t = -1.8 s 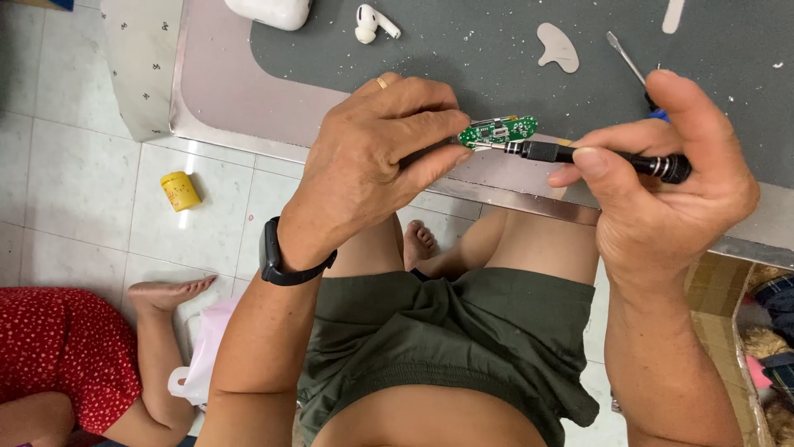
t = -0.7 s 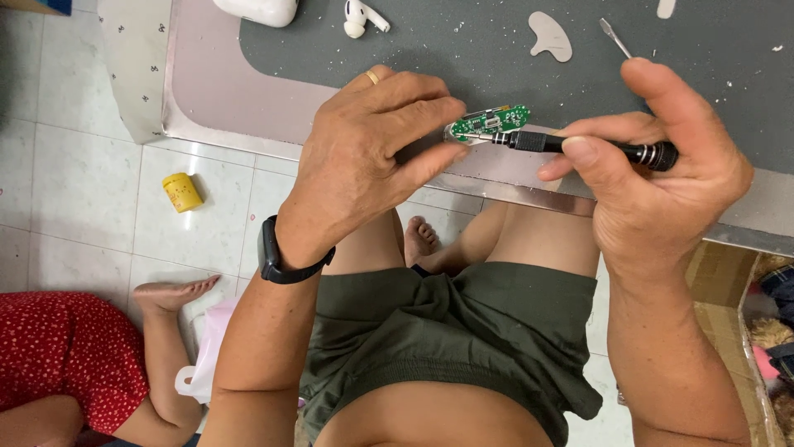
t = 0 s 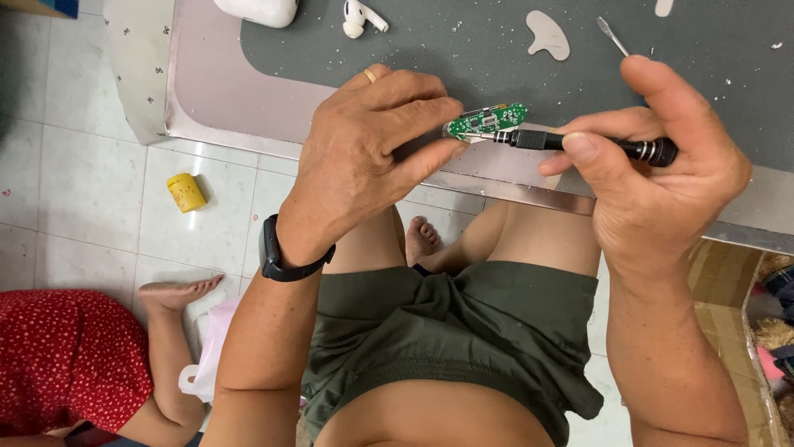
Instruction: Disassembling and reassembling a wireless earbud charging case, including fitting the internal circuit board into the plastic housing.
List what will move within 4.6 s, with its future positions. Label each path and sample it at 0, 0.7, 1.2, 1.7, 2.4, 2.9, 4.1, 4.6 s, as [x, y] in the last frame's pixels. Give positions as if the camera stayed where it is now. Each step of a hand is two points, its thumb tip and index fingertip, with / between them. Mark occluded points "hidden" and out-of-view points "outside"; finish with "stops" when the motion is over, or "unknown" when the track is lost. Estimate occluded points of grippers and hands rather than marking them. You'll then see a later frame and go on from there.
black precision screwdriver: [567, 142] [563, 137] [562, 137] [568, 141] [568, 142] [586, 144] [573, 147] [579, 147]
left hand: [464, 138]/[457, 112] [467, 143]/[460, 110] [467, 142]/[459, 113] [468, 142]/[460, 110] [459, 135]/[455, 134] [460, 141]/[455, 111] stops
right hand: [569, 126]/[625, 64] [562, 132]/[622, 61] [558, 130]/[617, 62] [567, 131]/[626, 64] [570, 131]/[624, 69] [598, 122]/[659, 62] [582, 128]/[645, 66] [591, 125]/[650, 63]

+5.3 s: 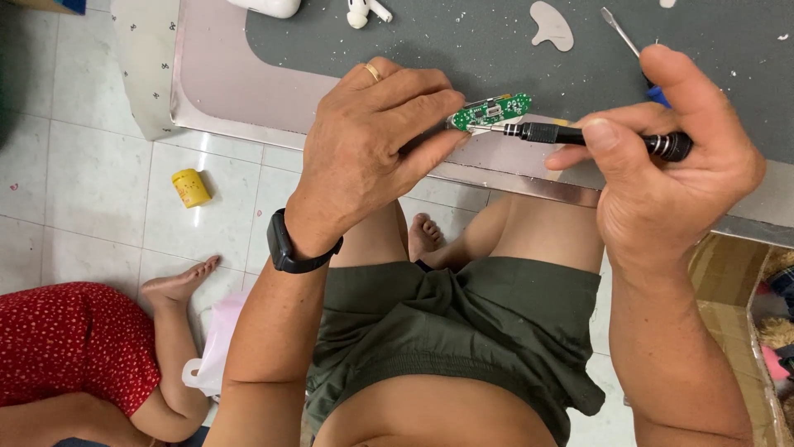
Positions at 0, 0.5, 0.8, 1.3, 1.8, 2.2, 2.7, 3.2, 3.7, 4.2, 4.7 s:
black precision screwdriver: [579, 137] [578, 136] [579, 137] [576, 138] [575, 145] [580, 140] [576, 143] [536, 116] [510, 105] stops
left hand: [466, 128]/[460, 101] [468, 127]/[459, 102] [467, 126]/[458, 101] [469, 130]/[459, 101] [468, 125]/[462, 111] [469, 123]/[468, 98] [466, 125]/[463, 125] [393, 77]/[408, 92] [374, 59]/[391, 93] [384, 62]/[396, 94] [386, 66]/[402, 90]
right hand: [594, 112]/[641, 55] [592, 110]/[636, 55] [592, 111]/[639, 55] [590, 112]/[635, 58] [588, 122]/[645, 69] [598, 117]/[653, 59] [591, 124]/[649, 58] [561, 97]/[607, 38] [535, 90]/[585, 25] [536, 91]/[583, 29] [528, 94]/[576, 34]

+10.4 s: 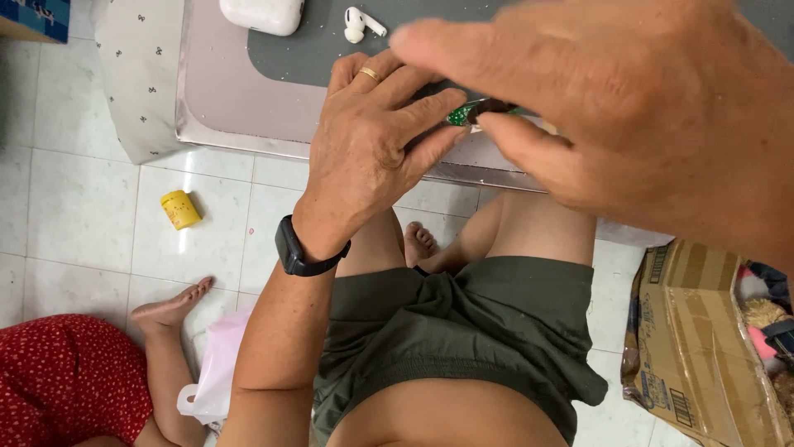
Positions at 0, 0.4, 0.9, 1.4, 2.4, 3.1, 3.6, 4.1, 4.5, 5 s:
green circuit board on white plastic housing: [471, 115] [448, 121] [453, 118] [458, 115] [464, 116] [459, 120] [451, 123] [454, 122] stops
left hand: [468, 119]/[460, 98] [462, 118]/[453, 97] [462, 119]/[453, 95] [466, 119]/[459, 93] [468, 121]/[457, 98] [464, 121]/[452, 103] [463, 121]/[453, 109] [462, 121]/[448, 113] [465, 119]/[456, 102] [465, 121]/[453, 103]
right hand: [618, 66]/[654, 71] [445, 97]/[447, 42] [440, 82]/[465, 65] [461, 100]/[436, 67] [482, 56]/[463, 72] [487, 75]/[412, 65] [455, 89]/[405, 74] [480, 99]/[384, 90] [480, 85]/[407, 55] [459, 91]/[423, 44]

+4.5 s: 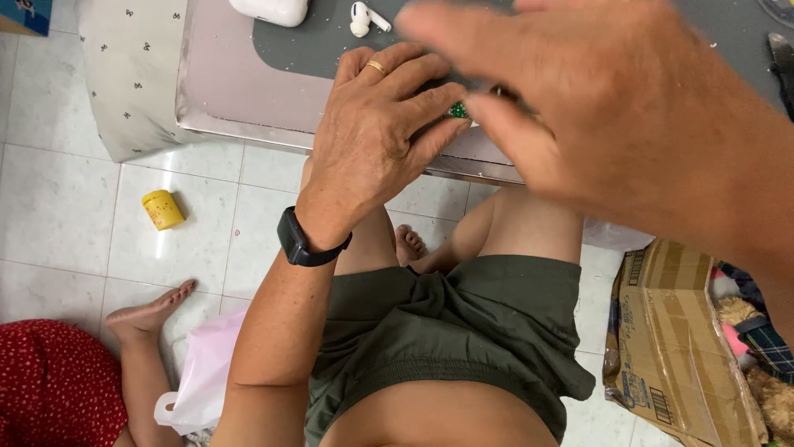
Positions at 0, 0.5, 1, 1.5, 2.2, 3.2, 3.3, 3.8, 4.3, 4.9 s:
black precision screwdriver: [504, 91] [507, 86] [523, 77] [515, 81] [519, 88] [513, 78] [506, 84] [513, 81] [491, 98] [495, 94]
right hand: [488, 75]/[423, 43] [468, 81]/[438, 33] [482, 48]/[477, 50] [479, 65]/[484, 63] [493, 65]/[486, 82] [498, 27]/[472, 42] [492, 51]/[436, 19] [485, 38]/[472, 46] [499, 82]/[426, 44] [504, 83]/[436, 45]

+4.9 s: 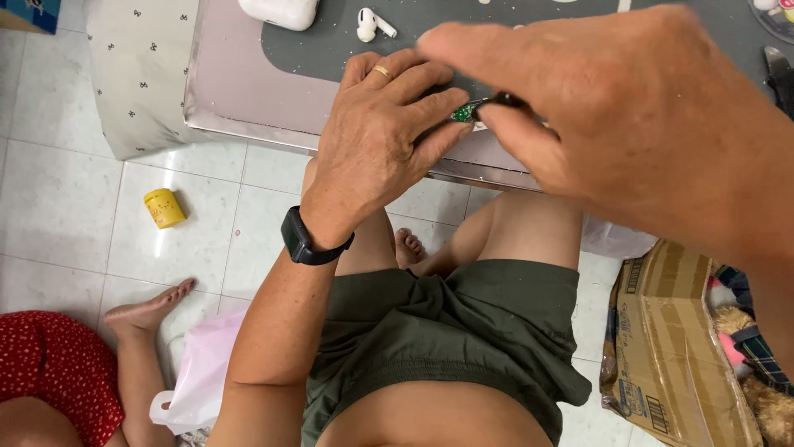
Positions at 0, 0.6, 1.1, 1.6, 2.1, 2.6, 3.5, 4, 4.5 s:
green circuit board on white plastic housing: [468, 114] [466, 114] [466, 116] [462, 121] [464, 119] [464, 117] [461, 119] [467, 147] [457, 114]
left hand: [470, 121]/[460, 100] [472, 119]/[462, 102] [462, 116]/[476, 89] [460, 123]/[472, 100] [463, 124]/[473, 92] [464, 123]/[471, 93] [462, 124]/[466, 104] [456, 117]/[451, 125] [463, 125]/[471, 93]
right hand: [508, 89]/[443, 52] [511, 70]/[462, 55] [504, 80]/[436, 46] [484, 68]/[467, 50] [482, 90]/[468, 75] [493, 86]/[449, 56] [503, 60]/[458, 49] [494, 47]/[495, 67] [476, 54]/[444, 48]

